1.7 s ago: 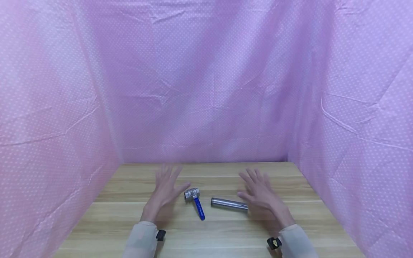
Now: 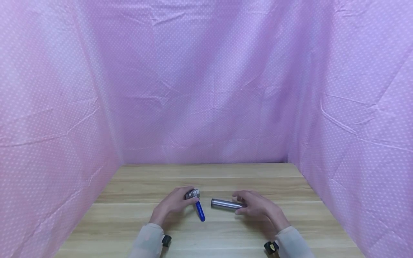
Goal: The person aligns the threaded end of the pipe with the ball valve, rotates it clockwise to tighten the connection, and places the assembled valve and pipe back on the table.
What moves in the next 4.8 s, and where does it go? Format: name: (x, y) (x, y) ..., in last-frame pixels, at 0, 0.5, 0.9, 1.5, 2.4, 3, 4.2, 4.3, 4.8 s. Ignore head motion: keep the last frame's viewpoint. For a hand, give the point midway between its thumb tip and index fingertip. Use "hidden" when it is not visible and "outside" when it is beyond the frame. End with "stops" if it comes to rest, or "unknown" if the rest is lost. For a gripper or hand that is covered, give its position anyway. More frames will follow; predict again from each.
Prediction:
steel ball valve with blue handle: (194, 196) (194, 196) (194, 195) (195, 196) (194, 196) (194, 196) (195, 189) (195, 186) (193, 176)
threaded steel pipe: (230, 206) (229, 206) (229, 206) (230, 205) (230, 206) (230, 205) (230, 193) (231, 189) (235, 176)
left hand: (195, 195) (196, 196) (196, 196) (196, 196) (195, 198) (194, 195) (194, 186) (194, 183) (192, 173)
right hand: (233, 206) (235, 209) (235, 212) (237, 214) (238, 213) (237, 211) (236, 194) (237, 191) (244, 179)

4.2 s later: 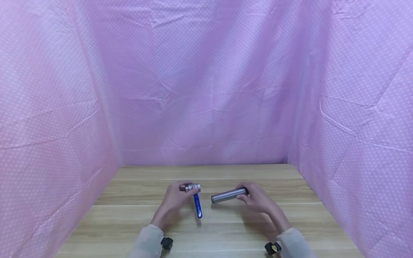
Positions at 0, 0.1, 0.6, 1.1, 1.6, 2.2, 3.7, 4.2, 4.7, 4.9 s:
steel ball valve with blue handle: (194, 191) (194, 187) (193, 177) (195, 176) (197, 177) (199, 179) stops
threaded steel pipe: (230, 195) (231, 190) (235, 177) (236, 175) stops
left hand: (194, 188) (193, 184) (192, 174) (194, 174) (196, 176) (198, 180) (199, 183) stops
right hand: (236, 196) (237, 192) (244, 180) (248, 179) (252, 180) stops

